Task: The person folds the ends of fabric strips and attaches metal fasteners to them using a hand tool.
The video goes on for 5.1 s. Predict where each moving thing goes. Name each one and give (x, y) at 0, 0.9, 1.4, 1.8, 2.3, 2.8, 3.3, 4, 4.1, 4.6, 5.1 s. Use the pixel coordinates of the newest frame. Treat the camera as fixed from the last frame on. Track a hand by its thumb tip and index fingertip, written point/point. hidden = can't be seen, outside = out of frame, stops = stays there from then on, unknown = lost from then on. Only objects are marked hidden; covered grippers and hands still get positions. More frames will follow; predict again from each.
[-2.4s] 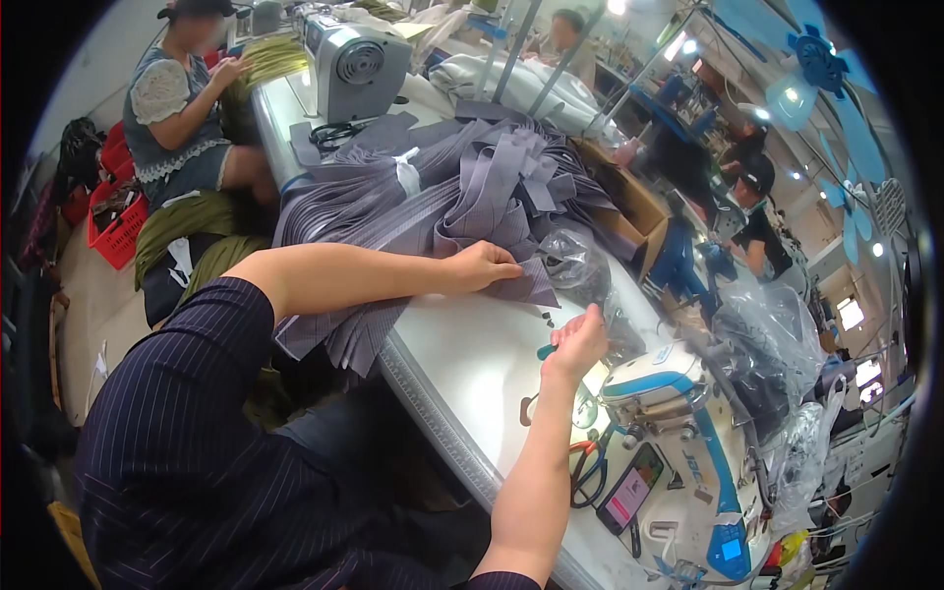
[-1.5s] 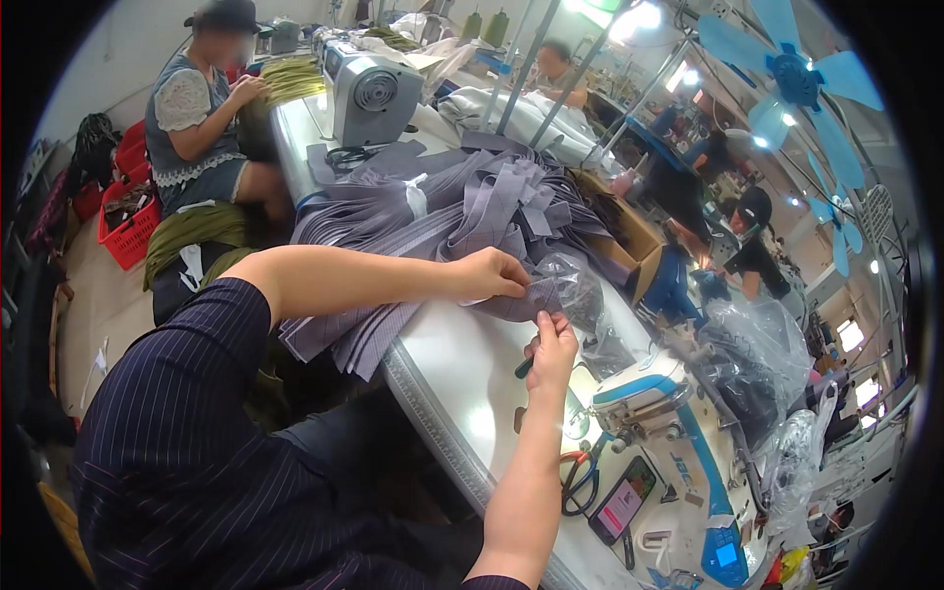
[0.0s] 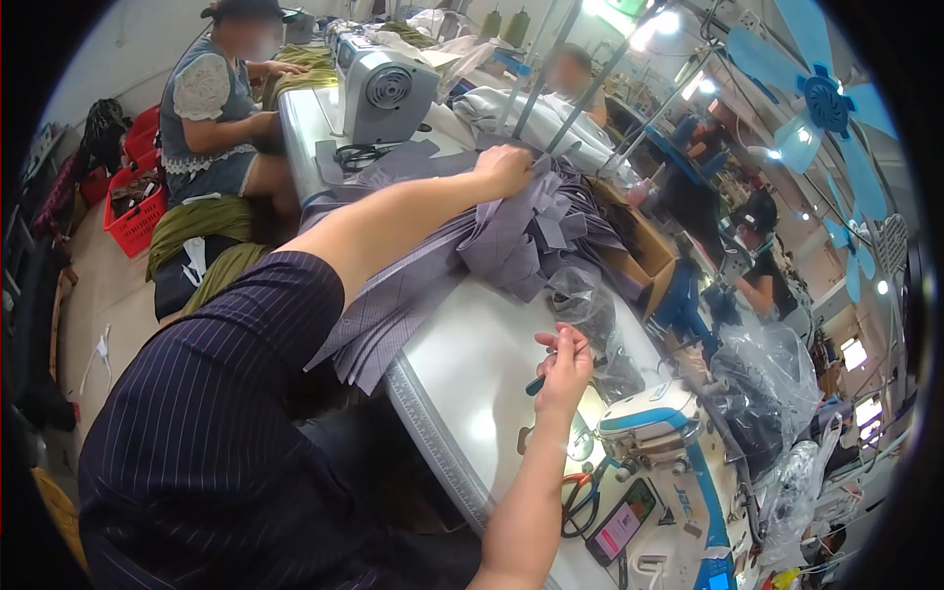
teal-handled awl: (535, 385) (526, 388) (518, 396) (518, 397) (518, 397) (520, 394) (522, 390) (530, 364) (529, 363) (529, 358) (519, 399)
gray plaid fabric strip: (501, 221) (511, 204) (516, 213) stops
left hand: (530, 175)/(523, 172) (507, 267)/(528, 233) (527, 264)/(536, 247) outside unknown
right hand: (568, 328)/(559, 327) (549, 328)/(541, 328) (526, 330)/(524, 329) (524, 332)/(521, 330) (523, 333)/(519, 332) (521, 333)/(519, 329) (518, 335)/(518, 330) (517, 336)/(515, 334) stops

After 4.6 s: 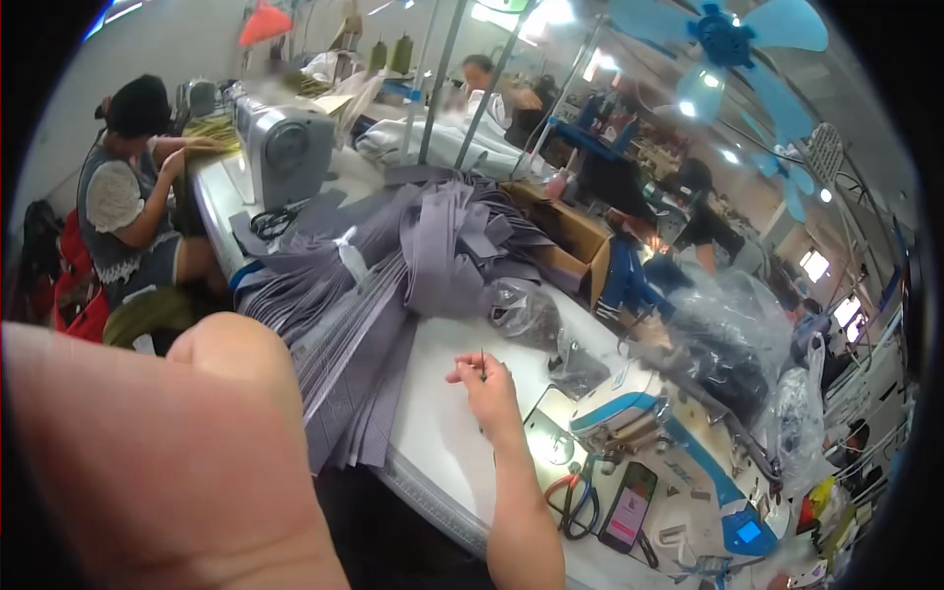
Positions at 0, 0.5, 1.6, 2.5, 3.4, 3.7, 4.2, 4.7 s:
teal-handled awl: (481, 381) (483, 423) (469, 390) (470, 399) (475, 435) (492, 428) (517, 419) (517, 418)
gray plaid fabric strip: hidden (353, 403) (353, 403) (355, 419) (410, 430) (439, 407) (457, 360) (470, 364)
left hand: (434, 366)/(451, 264) (313, 395)/(292, 318) (375, 332)/(354, 325) (405, 346)/(386, 354) (447, 382)/(450, 370) (468, 363)/(449, 346) (472, 330)/(457, 316) (504, 375)/(489, 365)
right hand: (462, 365)/(459, 361) (461, 365)/(459, 366) (445, 373)/(441, 372) (441, 371)/(440, 372) (430, 396)/(432, 391) (453, 385)/(453, 381) (496, 366)/(498, 370) (513, 355)/(511, 364)

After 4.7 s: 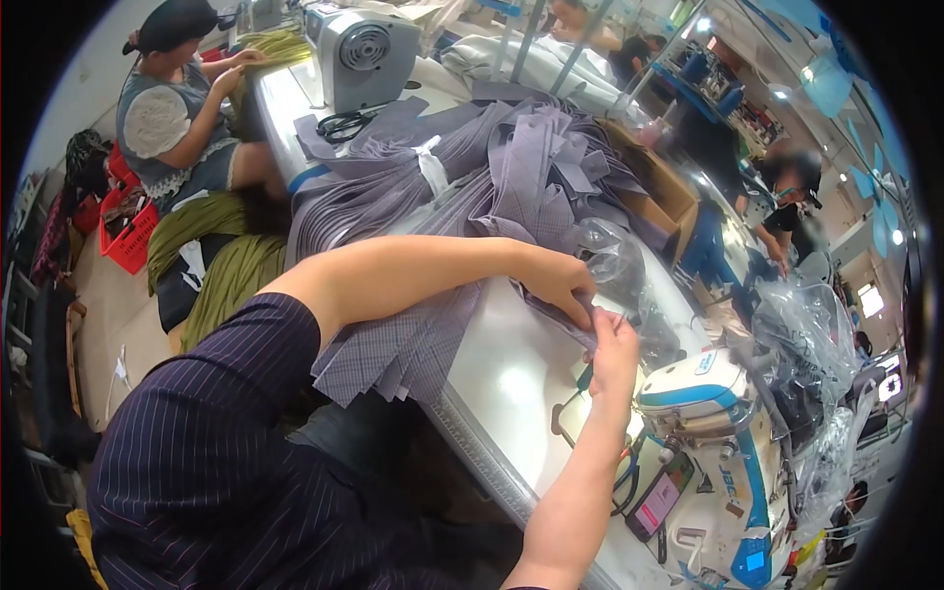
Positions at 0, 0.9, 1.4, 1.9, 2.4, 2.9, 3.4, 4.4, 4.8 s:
gray plaid fabric strip: (561, 314) (582, 300) (578, 303) (589, 316) (600, 311) (591, 307) (583, 296) stops
left hand: (584, 328)/(568, 312) (578, 314)/(587, 288) (575, 324)/(583, 310) (577, 331)/(581, 320) (579, 321)/(579, 315) (591, 320)/(598, 304) (580, 312)/(581, 300) (574, 318)/(568, 321) (571, 324)/(564, 319)
right hand: (597, 308)/(591, 316) (585, 318)/(600, 306) (592, 316)/(601, 311) (603, 319)/(606, 312) (609, 311)/(613, 307) (604, 308)/(620, 296) (600, 311)/(621, 293) (584, 316)/(587, 316) (585, 315)/(587, 317)

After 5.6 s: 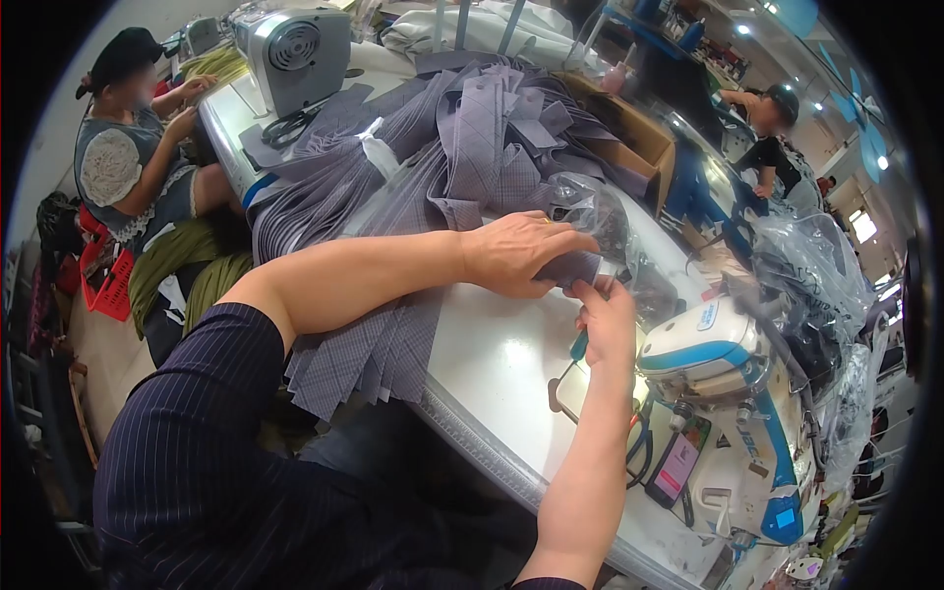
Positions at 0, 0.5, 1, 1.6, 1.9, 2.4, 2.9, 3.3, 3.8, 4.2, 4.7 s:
left hand: (548, 282)/(584, 250) (552, 284)/(564, 271) (551, 298)/(556, 288) (550, 291)/(554, 282) (554, 290)/(557, 280) (544, 284)/(555, 268) (575, 254)/(565, 255) (572, 252)/(565, 249) (571, 249)/(562, 242) (557, 287)/(565, 261) (554, 287)/(562, 260)
right hand: (574, 281)/(580, 279) (579, 280)/(584, 275) (584, 281)/(589, 274) (599, 275)/(594, 274) (588, 277)/(583, 283) (583, 279)/(583, 283) (576, 278)/(580, 280) (576, 278)/(578, 280) (577, 279)/(576, 281) (585, 273)/(578, 279) (585, 273)/(580, 282)

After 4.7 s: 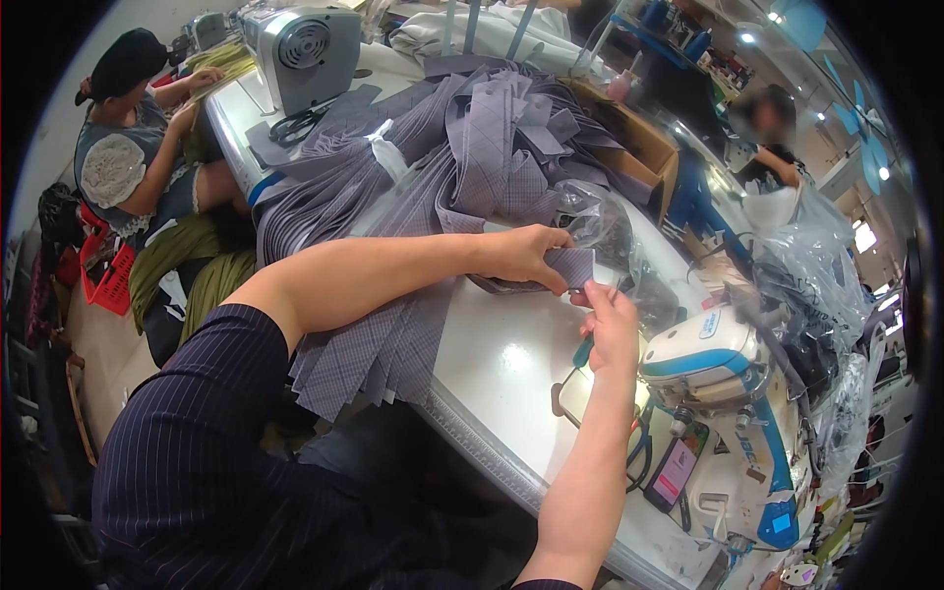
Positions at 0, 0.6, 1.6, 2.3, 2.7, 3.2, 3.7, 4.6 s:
gray plaid fabric strip: (568, 267) (586, 274) (566, 282) (578, 272) (549, 262) (541, 239) (591, 234) (581, 258)
small metal fastener: hidden hidden hidden hidden (570, 290) (570, 288) (588, 293) (589, 272)
left hand: (559, 293)/(567, 267) (567, 299)/(587, 283) (568, 268)/(575, 260) (568, 267)/(573, 256) (572, 246)/(570, 233) (560, 228)/(547, 226) (583, 224)/(592, 224) (581, 243)/(587, 260)
right hand: (590, 280)/(584, 288) (599, 281)/(588, 293) (588, 280)/(599, 285) (583, 279)/(596, 271) (622, 274)/(626, 267) (571, 294)/(579, 290) (584, 294)/(590, 295) (602, 269)/(596, 272)

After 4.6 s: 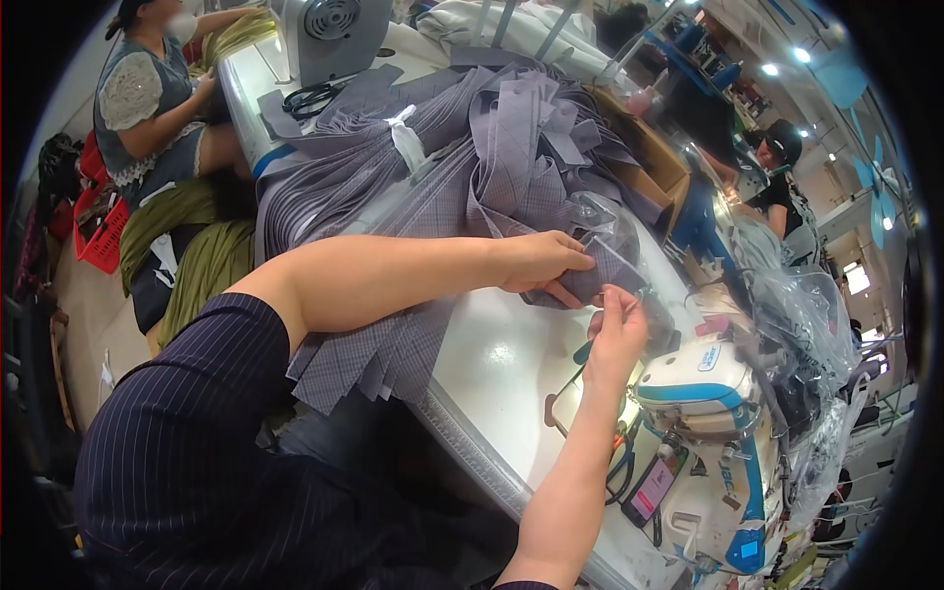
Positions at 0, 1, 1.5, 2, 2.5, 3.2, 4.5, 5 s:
left hand: (595, 260)/(597, 277) (594, 259)/(600, 274) (594, 273)/(595, 281) (597, 270)/(601, 283) (593, 255)/(601, 283) (601, 278)/(600, 294) (597, 277)/(596, 291) (595, 261)/(594, 283)

